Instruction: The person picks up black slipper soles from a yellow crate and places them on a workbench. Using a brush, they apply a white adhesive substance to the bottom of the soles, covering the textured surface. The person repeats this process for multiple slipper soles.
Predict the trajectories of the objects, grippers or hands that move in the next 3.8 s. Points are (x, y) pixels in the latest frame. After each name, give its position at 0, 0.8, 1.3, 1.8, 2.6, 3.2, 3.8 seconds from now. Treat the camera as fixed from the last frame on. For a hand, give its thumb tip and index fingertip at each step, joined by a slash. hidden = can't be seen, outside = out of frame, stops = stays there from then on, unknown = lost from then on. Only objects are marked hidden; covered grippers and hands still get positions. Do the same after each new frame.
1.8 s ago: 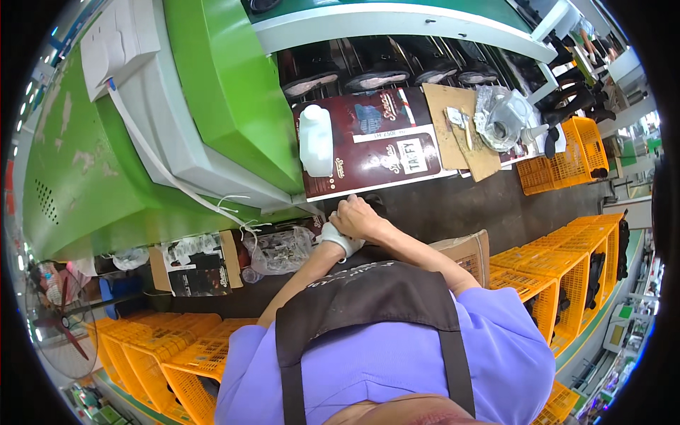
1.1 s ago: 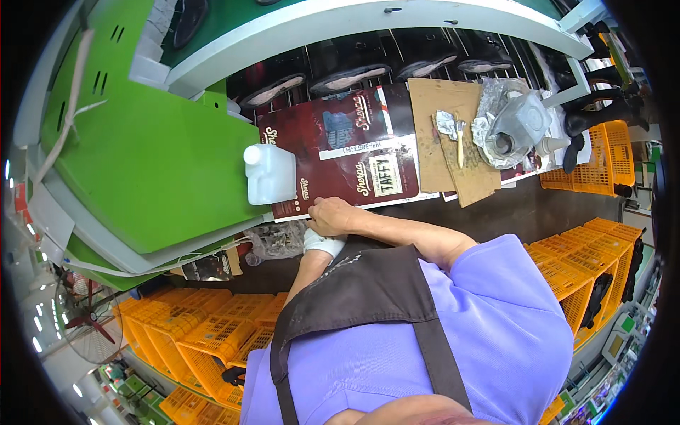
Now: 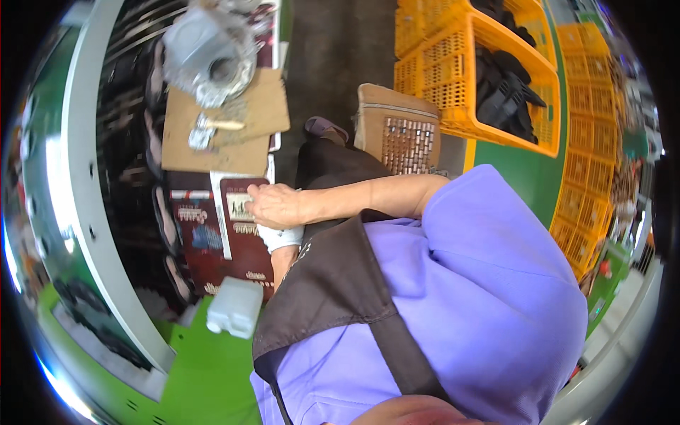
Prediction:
first bunch of black soles: hidden hidden (467, 111) (469, 100) (477, 78) (525, 84) (423, 123)
left hand: (292, 197)/(277, 190) (370, 85)/(362, 68) (370, 85)/(364, 76) (377, 108)/(370, 100) (360, 125)/(353, 120) (386, 94)/(379, 87) (405, 121)/(413, 93)
right hand: (258, 217)/(260, 209) (499, 63)/(499, 57) (460, 100)/(485, 90) (459, 98)/(484, 91) (473, 93)/(483, 84) (530, 75)/(524, 73) (435, 88)/(405, 95)

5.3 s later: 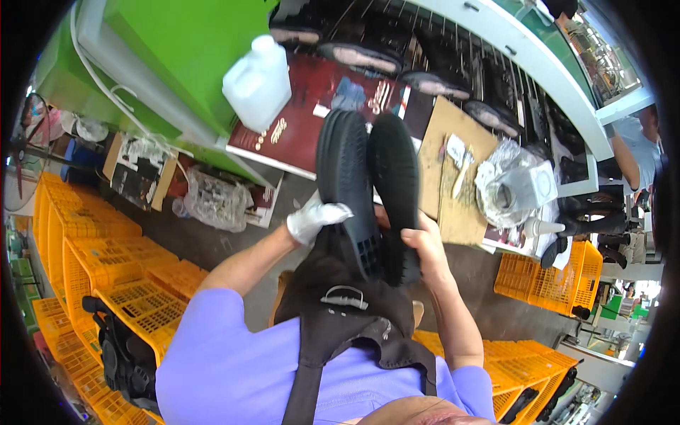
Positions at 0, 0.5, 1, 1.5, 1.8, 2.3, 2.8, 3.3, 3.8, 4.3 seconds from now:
first bunch of black soles: (367, 191) (367, 161) (373, 146) (377, 122) (366, 116) stops
black slipper sole: hidden hidden hidden hidden hidden hidden hidden hidden (384, 415) (370, 406)
left hand: (350, 213)/(375, 190) (363, 194)/(377, 171) (379, 164)/(381, 143) (336, 79)/(362, 101) (352, 115)/(327, 94) outside outside outside outside outside
right hand: (404, 235)/(388, 202) (378, 212)/(383, 175) (368, 182)/(382, 137) (405, 126)/(413, 122) (371, 134)/(398, 110) (412, 154)/(416, 138) (415, 240)/(418, 226) (418, 270)/(420, 259) (421, 420)/(422, 422) (387, 410)/outside

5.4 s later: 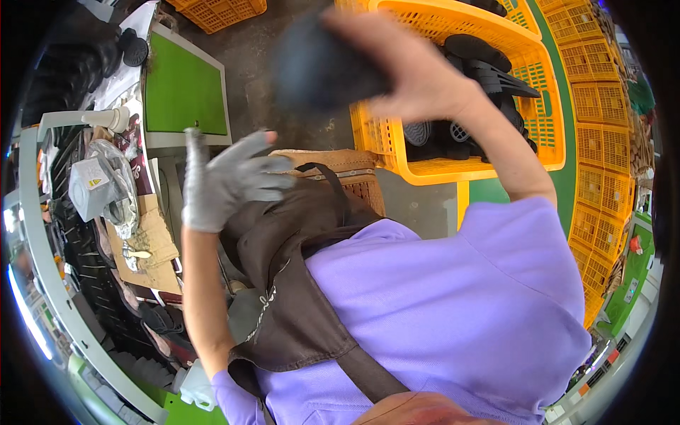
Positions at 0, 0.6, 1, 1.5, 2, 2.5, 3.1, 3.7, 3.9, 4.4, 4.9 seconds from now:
wooden-handled glue brush: (136, 254) (136, 254) (136, 254) (136, 254) (136, 254) (136, 254) (136, 254) (136, 254) (136, 254) (132, 248) (93, 214)
black slipper sole: (324, 66) (257, 189) (187, 239) (180, 337) (174, 343) stops
second bunch of black soles: hidden hidden (464, 40) (203, 38) (133, 303) (150, 281) (149, 291) stops
black slipper sole: hidden hidden hidden hidden hidden hidden hidden (149, 326) (155, 312) (149, 285) (144, 292)
left hand: (186, 138)/(263, 136) (251, 211)/(261, 183) (170, 259)/(171, 232) (170, 341)/(175, 341) (269, 299)/(271, 297) (310, 251)/(315, 246) (275, 268)/(278, 267) (159, 324)/(152, 319) (166, 319)/(157, 306) (150, 288)/(148, 277) (147, 308)/(144, 282)
right hand: (370, 101)/(344, 29) (421, 54)/(417, 59) (438, 30)/(447, 30) (233, 51)/(217, 34) (132, 303)/(126, 314) (143, 272)/(145, 286) (157, 301)/(142, 289) (138, 316)/(118, 314) (119, 249)/(115, 255) (134, 245)/(129, 251) (90, 213)/(94, 208)

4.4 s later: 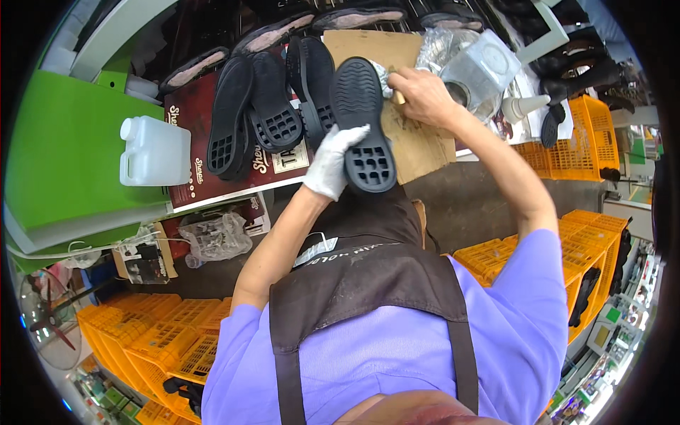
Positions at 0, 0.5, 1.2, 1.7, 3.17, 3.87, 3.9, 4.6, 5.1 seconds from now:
wooden-handled glue brush: (397, 93) (496, 103) (481, 108) (492, 98) (493, 117) (433, 88) (431, 88) (389, 105) (361, 114)
black slipper sole: (362, 123) (360, 118) (369, 113) (371, 115) (335, 95) (333, 92) (332, 93) (334, 105) (340, 109)
left hand: (362, 130)/(372, 122) (334, 117)/(371, 119) (329, 111)/(381, 119) (332, 111)/(385, 122) (388, 125)/(366, 77) (403, 102)/(383, 57) (404, 101)/(383, 57) (380, 102)/(350, 66) (367, 93)/(376, 73)
right hand: (399, 97)/(396, 88) (495, 94)/(492, 96) (472, 98)/(471, 101) (474, 89)/(475, 96) (485, 107)/(485, 115) (433, 103)/(442, 89) (431, 101)/(439, 88) (384, 115)/(392, 96) (357, 125)/(363, 113)

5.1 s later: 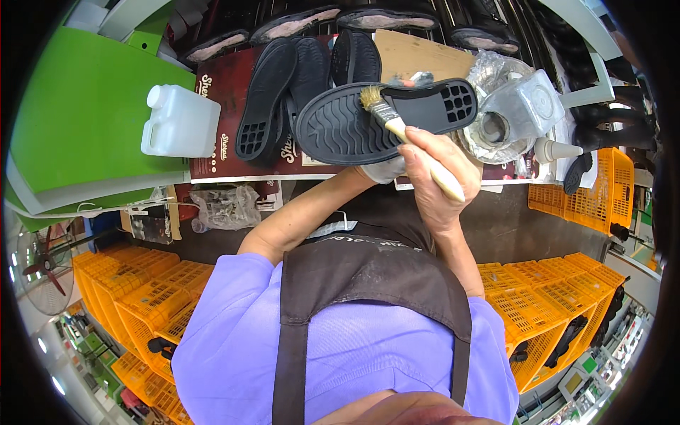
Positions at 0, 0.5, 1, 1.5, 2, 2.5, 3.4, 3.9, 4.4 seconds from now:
wooden-handled glue brush: (406, 136) (391, 143) (397, 136) (419, 98) (425, 94) (412, 126) (403, 155) (399, 165) (386, 162)
black slipper sole: (382, 120) (398, 128) (394, 140) (404, 152) (386, 136) (379, 135) (366, 112) (384, 130) (386, 158)
left hand: (414, 112)/(426, 91) (426, 149)/(436, 124) (428, 183)/(442, 165) (402, 214)/(415, 200) (360, 144)/(391, 143) (342, 134)/(379, 138) (337, 102)/(371, 98) (352, 110)/(381, 109) (375, 147)/(399, 146)
right hand: (400, 148)/(409, 138) (387, 161)/(394, 148) (397, 153)/(398, 133) (424, 112)/(422, 93) (427, 101)/(423, 89) (416, 134)/(410, 122) (408, 166)/(403, 156) (412, 177)/(402, 161) (413, 171)/(395, 159)

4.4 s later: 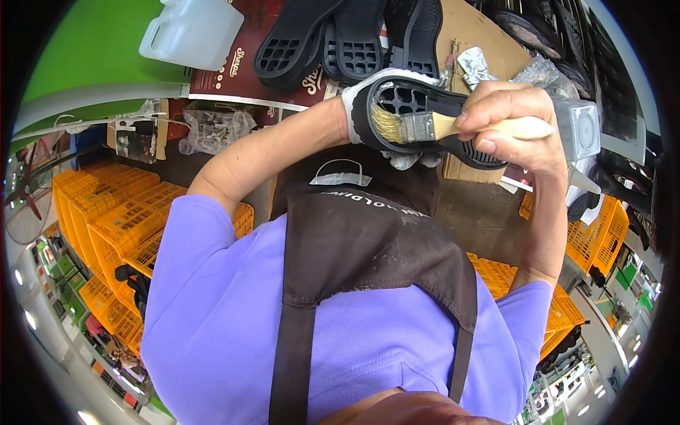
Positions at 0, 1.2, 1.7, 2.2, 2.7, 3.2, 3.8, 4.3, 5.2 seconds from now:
wooden-handled glue brush: (452, 126) (522, 134) (527, 110) (529, 109) (508, 116) (451, 121) (497, 77) (474, 86) (474, 69)
black slipper sole: (430, 120) (429, 93) (421, 108) (432, 110) (427, 84) (410, 75) (409, 74) (415, 75) (402, 74)
left hand: (423, 104)/(447, 113) (398, 37)/(450, 92) (385, 58)/(427, 85) (412, 76)/(442, 97) (402, 79)/(429, 84) (375, 52)/(422, 72) (373, 48)/(421, 71) (369, 57)/(415, 71) (350, 42)/(409, 72)
right hand: (479, 148)/(463, 127) (531, 162)/(531, 143) (533, 133)/(531, 115) (527, 110)/(530, 102) (529, 101)/(515, 106) (460, 145)/(459, 121) (485, 97)/(486, 78) (490, 81)/(475, 81) (478, 95)/(473, 70)

